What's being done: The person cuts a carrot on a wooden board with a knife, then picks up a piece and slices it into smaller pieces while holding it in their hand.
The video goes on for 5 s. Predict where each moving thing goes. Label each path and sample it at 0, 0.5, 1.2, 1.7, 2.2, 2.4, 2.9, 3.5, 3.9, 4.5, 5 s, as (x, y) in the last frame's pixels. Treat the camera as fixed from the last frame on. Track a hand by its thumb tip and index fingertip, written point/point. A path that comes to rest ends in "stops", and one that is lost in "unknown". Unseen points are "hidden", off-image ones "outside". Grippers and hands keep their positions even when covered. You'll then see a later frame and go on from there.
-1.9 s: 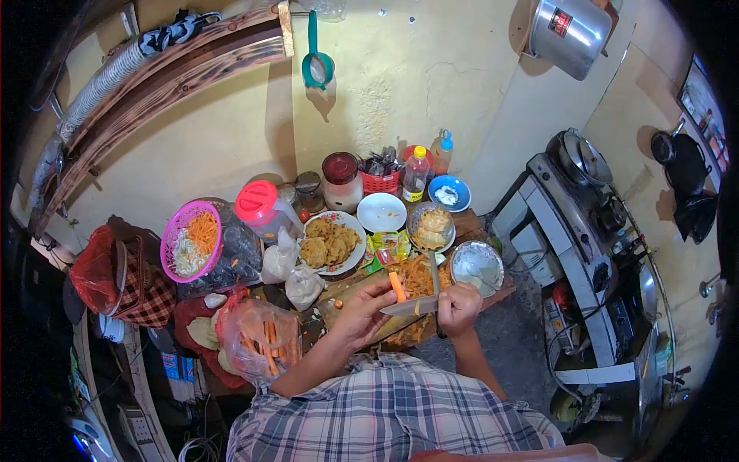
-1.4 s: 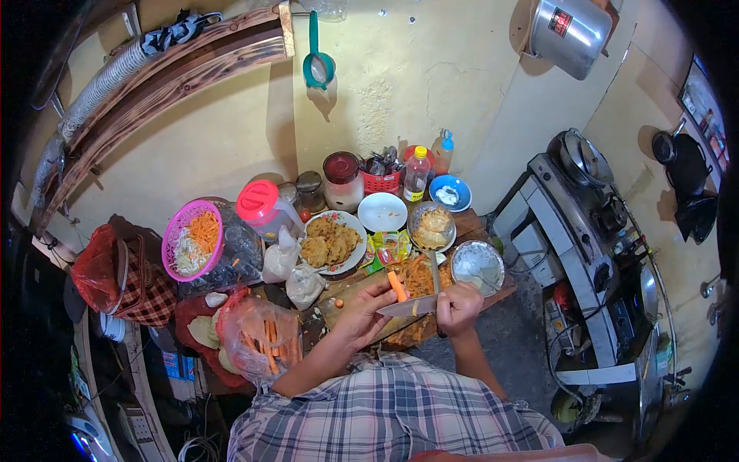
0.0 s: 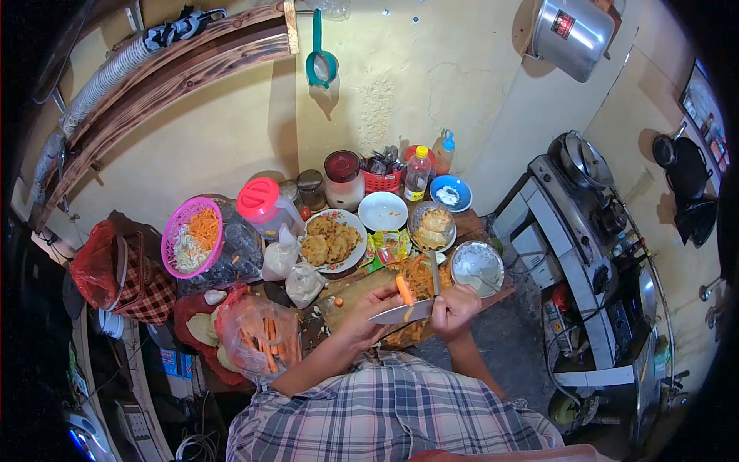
kitchen knife with a wide steel blade: (404, 312) (414, 302) (409, 313) (427, 313) (452, 286) (463, 262) (468, 278) (474, 276) (474, 277) (471, 281) (468, 280)
carrot piece: (404, 291) (406, 293) (411, 297) (429, 305) (467, 297) (465, 281) (455, 260) (465, 258) (467, 259) (468, 265) (468, 267)
left hand: (398, 297)/(405, 288) (401, 304)/(410, 296) (401, 305)/(412, 297) (420, 311)/(430, 307) (458, 296)/(464, 287) (462, 285)/(463, 274) (453, 264)/(454, 257) (460, 261)/(462, 257) (465, 261)/(468, 258) (465, 272)/(467, 265) (468, 275)/(469, 269)
right hand: (440, 298)/(446, 308) (449, 291)/(455, 302) (442, 298)/(449, 309) (461, 302)/(464, 313) (486, 276)/(487, 288) (491, 259)/(489, 268) (493, 261)/(494, 269) (501, 260)/(502, 269) (502, 260)/(503, 270) (499, 265)/(501, 275) (498, 266)/(500, 277)

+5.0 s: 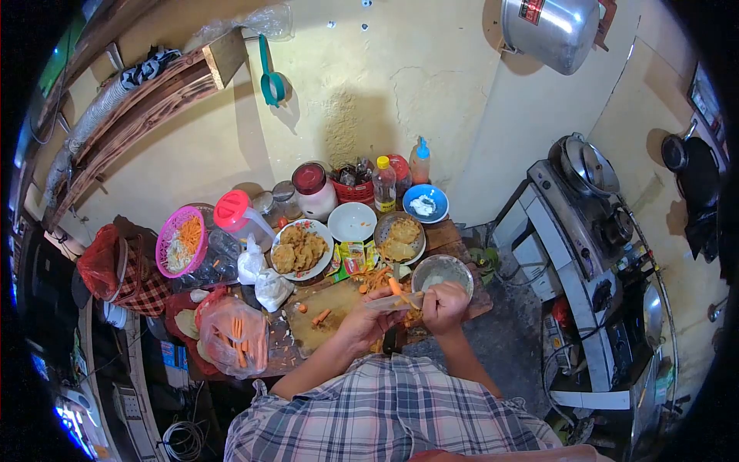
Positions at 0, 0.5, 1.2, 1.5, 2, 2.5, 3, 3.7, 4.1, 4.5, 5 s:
kitchen knife with a wide steel blade: (395, 301) (393, 297) (385, 291) (396, 274) (384, 302) (386, 309) (379, 312) (379, 303) (395, 277) (384, 299) (381, 305)
carrot piece: (396, 288) (391, 288) (399, 302) (391, 294) (379, 286) (378, 290) (378, 295) (384, 292) (384, 294) (373, 284) (367, 283)
left hand: (393, 297)/(400, 290) (386, 299)/(392, 291) (390, 300)/(397, 292) (384, 298)/(391, 289) (371, 293)/(379, 285) (372, 296)/(380, 291) (371, 303)/(380, 295) (382, 306)/(388, 300) (380, 303)/(386, 294) (367, 293)/(373, 279) (363, 287)/(371, 283)
right hand: (430, 289)/(434, 301) (425, 287)/(428, 299) (418, 280)/(420, 293) (423, 274)/(424, 288) (416, 288)/(422, 299) (419, 294)/(425, 305) (413, 298)/(419, 309) (412, 289)/(417, 301) (422, 277)/(423, 288) (414, 285)/(418, 297) (413, 288)/(419, 299)

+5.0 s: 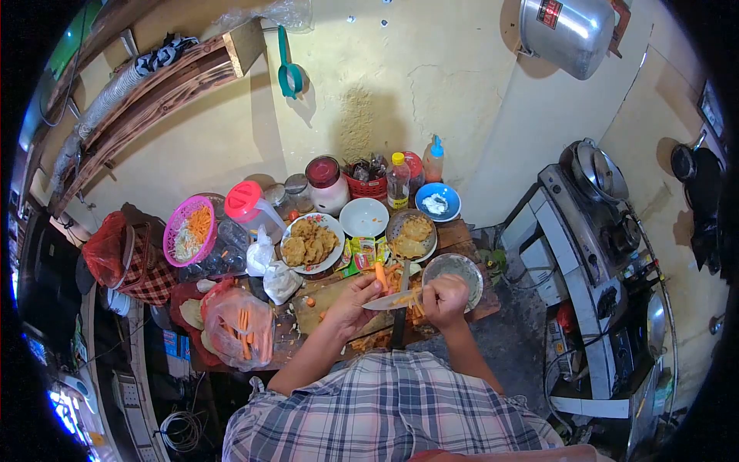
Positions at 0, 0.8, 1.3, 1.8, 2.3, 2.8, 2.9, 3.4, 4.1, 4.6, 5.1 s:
kitchen knife with a wide steel blade: (394, 300) (392, 305) (390, 306) (392, 305) (394, 304) (395, 301) (394, 301) (394, 296) (391, 289) (396, 268) (396, 272)
carrot piece: (381, 277) (381, 283) (382, 282) (390, 286) (395, 285) (394, 284) (393, 283) (395, 285) (403, 293) (391, 286) (391, 290)
left hand: (377, 281)/(384, 278) (375, 284)/(379, 288) (376, 287)/(384, 288) (382, 289)/(389, 289) (384, 290)/(394, 288) (388, 292)/(397, 288) (388, 293)/(396, 288) (389, 298)/(399, 294) (394, 300)/(401, 295) (383, 291)/(391, 289) (389, 298)/(387, 285)
right hand: (427, 284)/(432, 295) (426, 290)/(433, 299) (429, 290)/(434, 300) (431, 291)/(436, 300) (431, 289)/(436, 299) (433, 287)/(437, 298) (432, 288)/(436, 298) (432, 285)/(435, 297) (428, 281)/(431, 293) (423, 269)/(424, 275) (412, 272)/(432, 280)

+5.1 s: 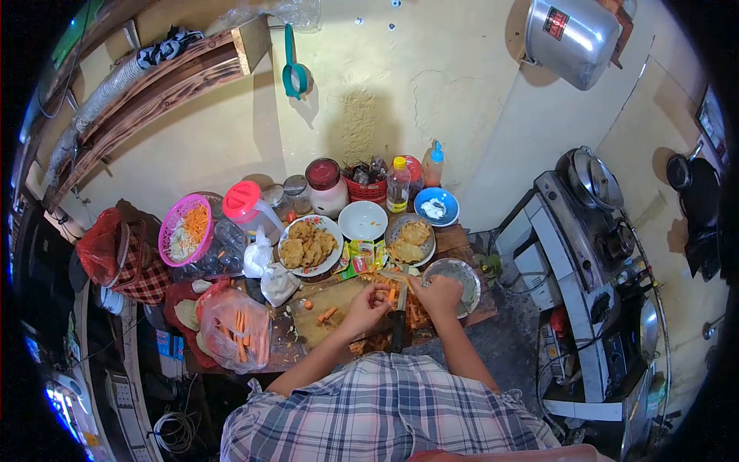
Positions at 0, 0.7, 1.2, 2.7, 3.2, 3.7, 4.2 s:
kitchen knife with a wide steel blade: (396, 276) (395, 280) (394, 272) (412, 310) (330, 332) (346, 324) (330, 323)
carrot piece: (391, 295) (336, 319) (315, 320) (340, 293) (290, 317) (325, 318) (324, 321)
left hand: (389, 302)/(388, 289) (339, 324)/(337, 310) (317, 325)/(316, 312) (349, 297)/(353, 283) (296, 315)/(295, 305) (325, 320)/(324, 315) (324, 325)/(322, 322)
right hand: (413, 277)/(432, 284) (411, 276)/(429, 286) (408, 274)/(437, 285) (410, 323)/(412, 327) (338, 345)/(347, 348) (351, 338)/(359, 342) (337, 339)/(347, 342)

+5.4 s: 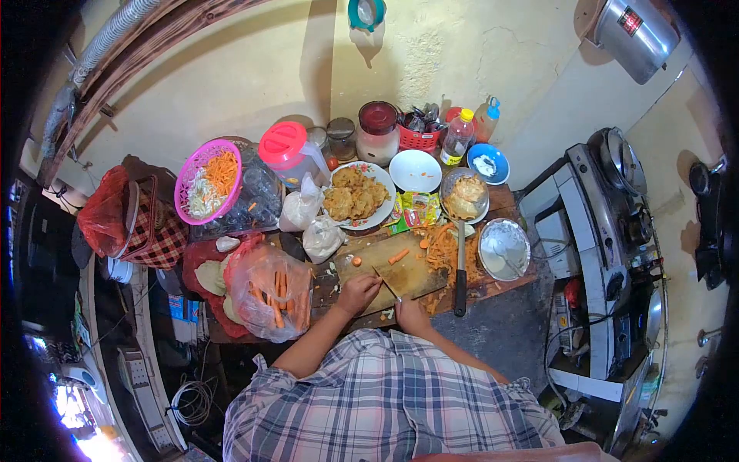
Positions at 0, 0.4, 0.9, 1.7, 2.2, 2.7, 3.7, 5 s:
kitchen knife with a wide steel blade: (387, 284) (387, 284) (386, 285) (383, 281) (385, 280) (385, 282) (381, 281) (403, 288)
left hand: (379, 285)/(378, 281) (378, 286)/(377, 281) (378, 286)/(376, 282) (379, 284)/(378, 281) (379, 286)/(377, 282) (378, 285)/(376, 282) (378, 285)/(376, 281) (378, 271)/(376, 262)
right hand: (396, 304)/(403, 306) (396, 301)/(403, 305) (395, 301)/(403, 305) (392, 300)/(399, 303) (394, 301)/(400, 305) (393, 300)/(399, 304) (391, 297)/(396, 305) (411, 301)/(417, 305)

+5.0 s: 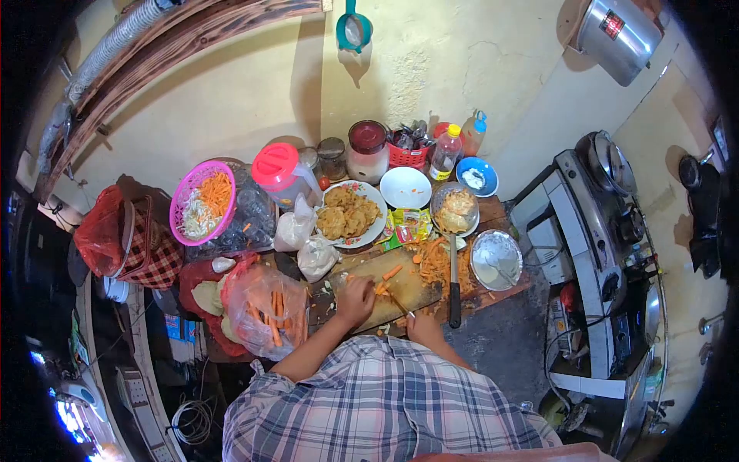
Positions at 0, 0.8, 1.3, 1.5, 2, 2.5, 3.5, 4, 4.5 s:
kitchen knife with a wide steel blade: (398, 303) (429, 297) (465, 291) (459, 298) (486, 285) (493, 283) (491, 282) (483, 273) (473, 274)
carrot piece: (380, 289) hidden hidden hidden hidden (406, 286) stops
tapered carrot piece: (393, 271) (391, 272) (419, 259) (448, 271) (468, 266) (477, 266) stops
left hand: (372, 288)/(371, 279) (390, 284)/(385, 272) (417, 268)/(416, 264) (446, 270)/(449, 270) (465, 267)/(469, 268) (475, 267)/(478, 267) stops
right hand: (406, 316)/(413, 319) (436, 313)/(437, 313) (481, 300)/(468, 321) (489, 295)/(489, 306) (517, 279)/(518, 287) (523, 275)/(525, 283) (521, 271)/(522, 278) (511, 263)/(512, 271) (503, 261)/(505, 269)

